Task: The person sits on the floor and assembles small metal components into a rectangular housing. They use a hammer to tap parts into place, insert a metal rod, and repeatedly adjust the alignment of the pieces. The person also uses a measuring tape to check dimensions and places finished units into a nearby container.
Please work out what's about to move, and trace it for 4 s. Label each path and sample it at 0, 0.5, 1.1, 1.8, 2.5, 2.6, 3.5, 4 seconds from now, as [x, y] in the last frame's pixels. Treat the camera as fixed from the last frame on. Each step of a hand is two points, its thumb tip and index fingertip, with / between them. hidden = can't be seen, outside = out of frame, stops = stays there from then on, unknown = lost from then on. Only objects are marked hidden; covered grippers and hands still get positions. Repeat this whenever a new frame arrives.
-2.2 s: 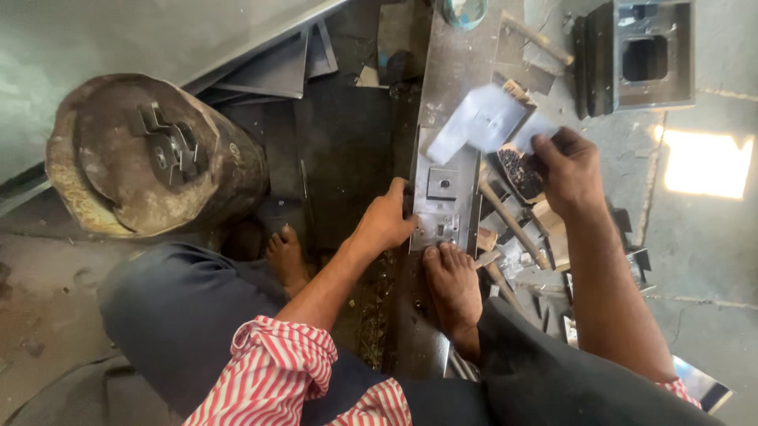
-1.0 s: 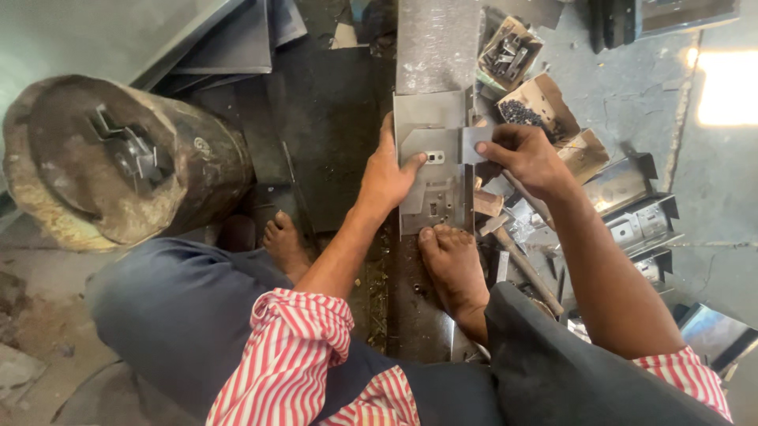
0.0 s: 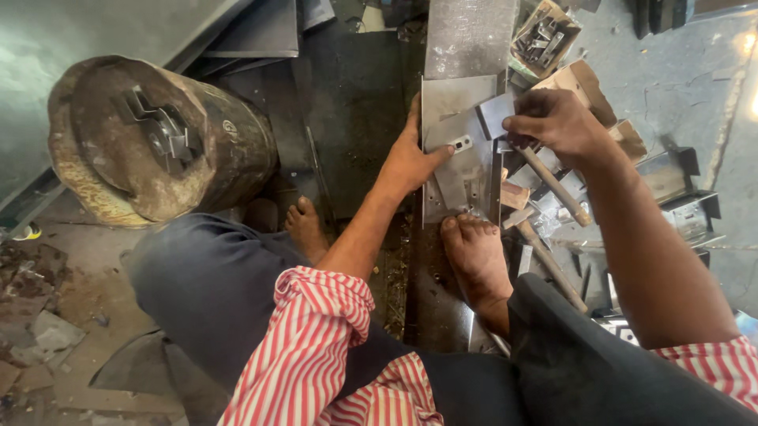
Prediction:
bent metal latch plate with tab: [462, 143] [463, 143] [593, 129] [494, 138] [495, 132] [492, 134] [485, 129] [477, 127]
rectangular sheet-metal housing: [461, 156] [463, 152] [499, 11] outside stops
wooden mallet: hidden hidden hidden [521, 193] [617, 142] [612, 160] [600, 154] outside
left hand: [452, 153]/[418, 92] [452, 152]/[416, 97] [528, 70]/outside [498, 148]/[465, 128] [493, 145]/[465, 123] [496, 141]/[467, 120] [491, 144]/[458, 121] [487, 146]/[452, 128]
right hand: [516, 122]/[518, 117] [509, 118]/[504, 126] [556, 166]/[572, 181] [486, 220]/[489, 211] [572, 215]/[564, 215] [575, 222]/[578, 218] [611, 211]/[590, 228] [651, 192]/[639, 207]

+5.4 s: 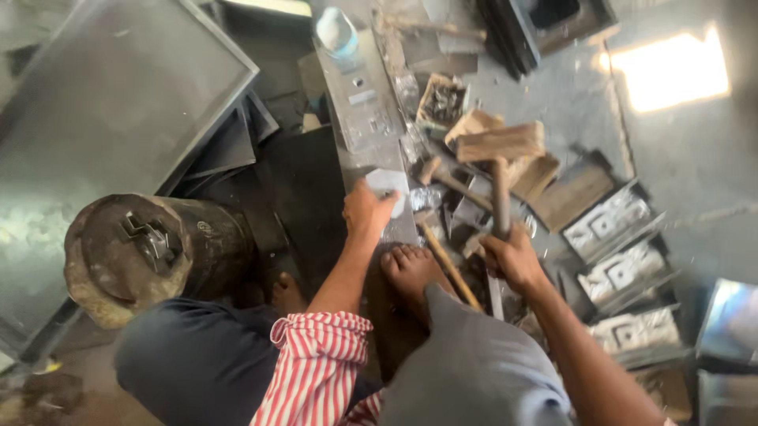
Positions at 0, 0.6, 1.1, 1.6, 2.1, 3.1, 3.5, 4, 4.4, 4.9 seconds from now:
bent metal latch plate with tab: [388, 187] [395, 191] [402, 195] [396, 194] [397, 189] [350, 212] [372, 212] [375, 203] [378, 195] [349, 199]
wooden mallet: [500, 151] [527, 178] [451, 188] [483, 183] [491, 183] [454, 182] [361, 192] [359, 227] [378, 200] [376, 197]
left hand: [400, 192]/[372, 184] [393, 184]/[385, 182] [396, 187]/[387, 182] [395, 187]/[388, 184] [391, 187]/[386, 185] [344, 205]/[340, 192] [353, 191]/[362, 191] [357, 188]/[363, 187] [363, 186]/[368, 183] [358, 189]/[364, 189]
right hand: [482, 240]/[493, 255] [485, 254]/[489, 247] [458, 263]/[465, 251] [461, 243]/[463, 247] [477, 257]/[482, 254] [417, 191]/[418, 195] [397, 234]/[405, 225] [413, 244]/[423, 232] [385, 244]/[390, 240] [421, 232]/[423, 217]

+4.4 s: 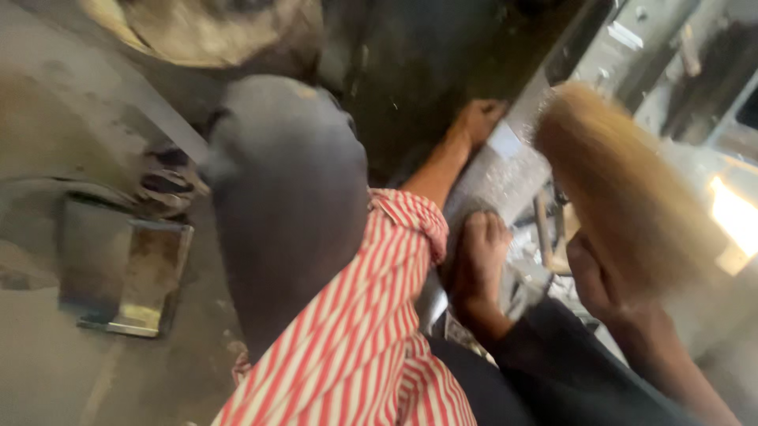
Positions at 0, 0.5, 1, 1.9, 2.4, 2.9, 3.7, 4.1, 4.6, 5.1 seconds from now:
bent metal latch plate with tab: [502, 138] [505, 126] [508, 106] [648, 154] [577, 168] [580, 173] [573, 175] [577, 172] [581, 169] [585, 165]
rectangular sheet-metal housing: [628, 41] [628, 41] [628, 41] [564, 157] [568, 176] [568, 182] [564, 182] [569, 183] [569, 181] [587, 192]
wooden mallet: [622, 195] [552, 163] hidden hidden hidden hidden hidden hidden hidden [534, 275]
left hand: [504, 117]/[503, 116] [501, 118]/[496, 119] [520, 35]/[513, 64] [522, 191]/[537, 135] [539, 157]/[530, 123] [559, 172]/[559, 95] [558, 166]/[554, 100] [562, 166]/[542, 125] [553, 167]/[532, 124] [558, 157]/[558, 110]
right hand: [577, 241]/[572, 234] [568, 237]/[577, 224] [500, 252]/[504, 245] [677, 201]/[659, 197] [630, 190]/[617, 190] [622, 194]/[611, 198] [614, 197]/[602, 205] [553, 191]/[625, 128] [558, 184]/[614, 128] [631, 266]/[647, 267]

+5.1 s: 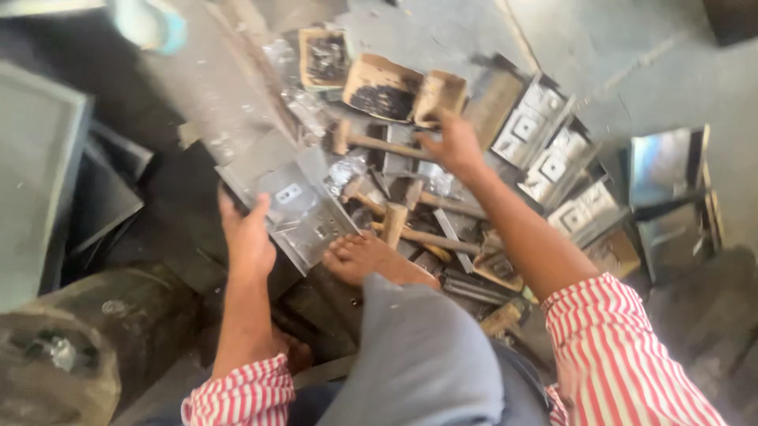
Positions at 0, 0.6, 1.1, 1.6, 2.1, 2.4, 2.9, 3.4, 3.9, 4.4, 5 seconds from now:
rectangular sheet-metal housing: [290, 204] [282, 198] [280, 190] [280, 190] [268, 195] stops
small square metal lock: hidden hidden hidden [334, 234] [299, 232] stops
left hand: [267, 199]/[233, 178] [229, 197]/[218, 183] [216, 231]/[200, 219] [336, 246]/[326, 231] [292, 266]/[270, 261] [297, 264]/[274, 255] stops
right hand: [420, 137]/[430, 120] [430, 240]/[436, 234] [418, 262]/[416, 248] [359, 249]/[333, 212] [322, 240]/[296, 210] stops

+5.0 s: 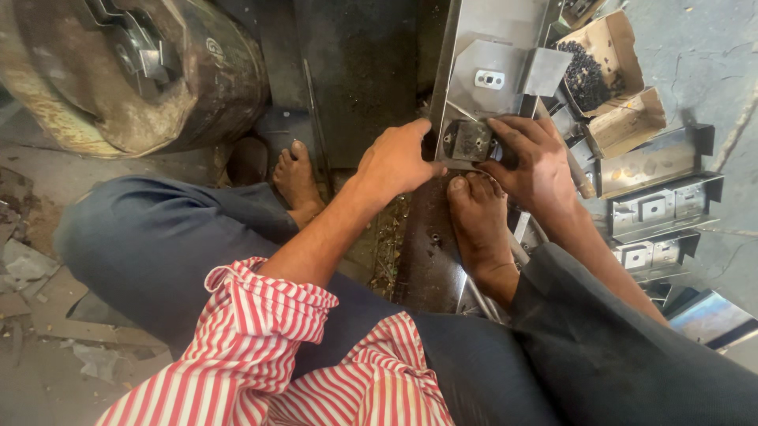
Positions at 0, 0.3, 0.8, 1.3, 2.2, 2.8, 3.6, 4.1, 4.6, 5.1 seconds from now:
rectangular sheet-metal housing: [488, 89] [490, 88] [494, 89] [489, 88] [493, 64] [496, 66] [494, 64] [488, 6] stops
small square metal lock: [470, 141] [472, 142] [475, 139] [475, 140] [475, 139] [476, 142] [474, 142] [490, 50] stops
long metal shears: [310, 95] [310, 95] [310, 95] [310, 95] [310, 95] [310, 95] [310, 95] [310, 95] [310, 95] [345, 75]
left hand: [443, 173]/[427, 141] [443, 174]/[422, 129] [475, 146]/[430, 104] [472, 144]/[429, 110] [470, 142]/[431, 110] [470, 145]/[433, 112] [470, 147]/[431, 116] [414, 122]/[388, 103] [329, 164]/[302, 150] [362, 124]/[344, 119]
right hand: [485, 166]/[493, 119] [485, 166]/[493, 121] [488, 162]/[496, 119] [570, 87]/[575, 84] [549, 97]/[544, 108] [546, 96]/[542, 103] [543, 96]/[541, 107] [551, 121]/[546, 123] [561, 137]/[558, 142] [529, 128]/[538, 149]

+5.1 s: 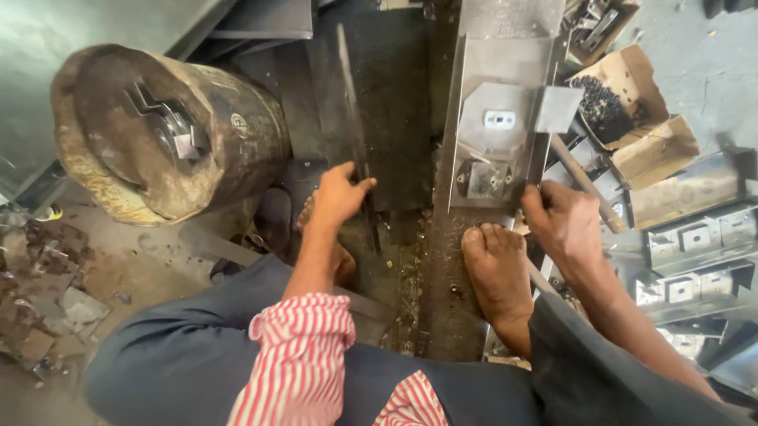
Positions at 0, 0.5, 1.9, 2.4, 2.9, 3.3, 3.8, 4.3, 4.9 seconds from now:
bent metal latch plate with tab: [501, 120] [501, 120] [467, 4] outside outside outside outside outside outside
long metal shears: [355, 136] [369, 89] [496, 71] [460, 73] [402, 81] [396, 78] [392, 77] [398, 62] [391, 65]
left hand: [373, 181]/[356, 177] [415, 160]/[401, 159] [452, 65]/[429, 48] outside outside outside outside outside outside
right hand: [530, 186]/[541, 204] [436, 220]/[451, 169] [484, 219]/[498, 159] [487, 205]/[485, 155] [458, 197]/[439, 148] [452, 195]/[433, 150] [443, 194]/[429, 149] [432, 181]/[438, 188] [433, 172]/[437, 180]

